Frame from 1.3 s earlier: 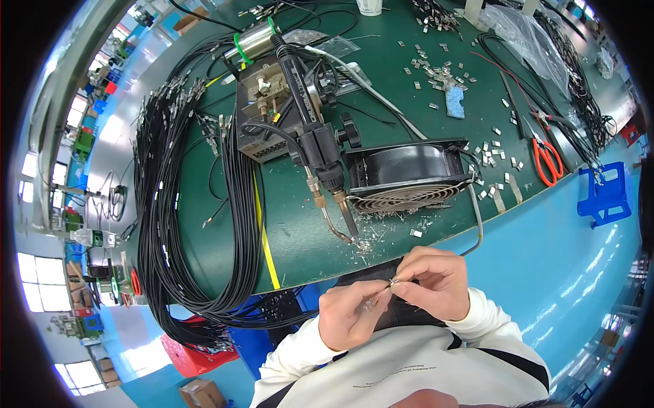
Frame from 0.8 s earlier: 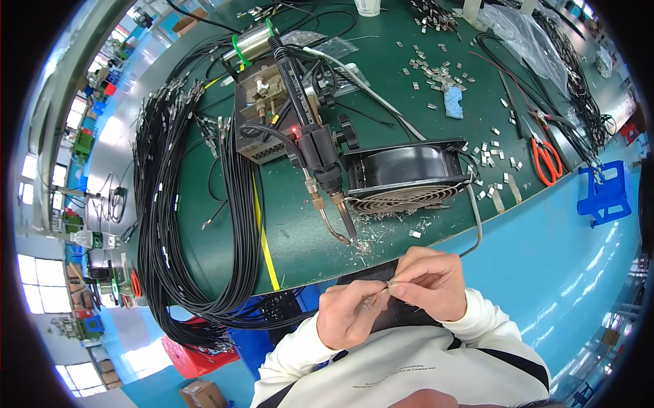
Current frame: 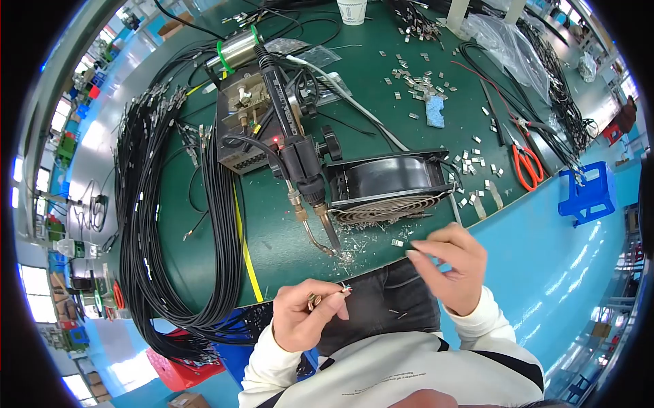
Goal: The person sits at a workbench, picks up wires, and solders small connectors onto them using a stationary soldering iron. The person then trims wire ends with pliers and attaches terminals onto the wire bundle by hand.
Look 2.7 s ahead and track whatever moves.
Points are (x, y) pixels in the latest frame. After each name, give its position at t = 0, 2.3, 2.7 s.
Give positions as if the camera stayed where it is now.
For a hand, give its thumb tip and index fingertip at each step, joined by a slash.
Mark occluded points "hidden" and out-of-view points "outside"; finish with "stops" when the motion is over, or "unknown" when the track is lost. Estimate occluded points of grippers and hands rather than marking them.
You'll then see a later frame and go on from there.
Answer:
bundle of black cables with metal ends: (248, 328) (241, 317) (239, 316)
small metal connector shell: (398, 243) (352, 262) (348, 258)
left hand: (345, 302)/(347, 294) (342, 276)/(347, 269) (337, 273)/(342, 266)
right hand: (418, 255)/(419, 248) (363, 268)/(359, 254) (359, 265)/(355, 251)

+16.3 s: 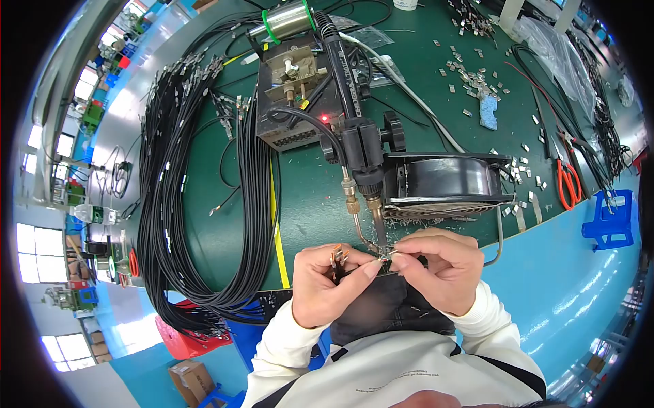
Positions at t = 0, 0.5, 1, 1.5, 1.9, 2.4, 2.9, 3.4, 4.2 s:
bundle of black cables with metal ends: (264, 310) (264, 310) (265, 310) (268, 317) (284, 335) (288, 330) (283, 323) (276, 316) (272, 314)
small metal connector shell: (387, 256) (388, 256) (387, 257) (423, 326) hidden hidden hidden hidden hidden
left hand: (374, 269)/(376, 270) (374, 269)/(376, 268) (374, 270)/(377, 269) (363, 294)/(371, 286) (373, 297)/(394, 295) (400, 326)/(411, 320) (405, 313)/(412, 307) (396, 298)/(402, 294) (389, 290)/(399, 282)
right hand: (399, 264)/(398, 248) (400, 263)/(399, 248) (400, 263)/(399, 248) (426, 296)/(421, 289) (401, 329)/(397, 321) (424, 330)/(427, 321) (437, 295)/(437, 299) (421, 286)/(420, 279) (413, 285)/(412, 273)

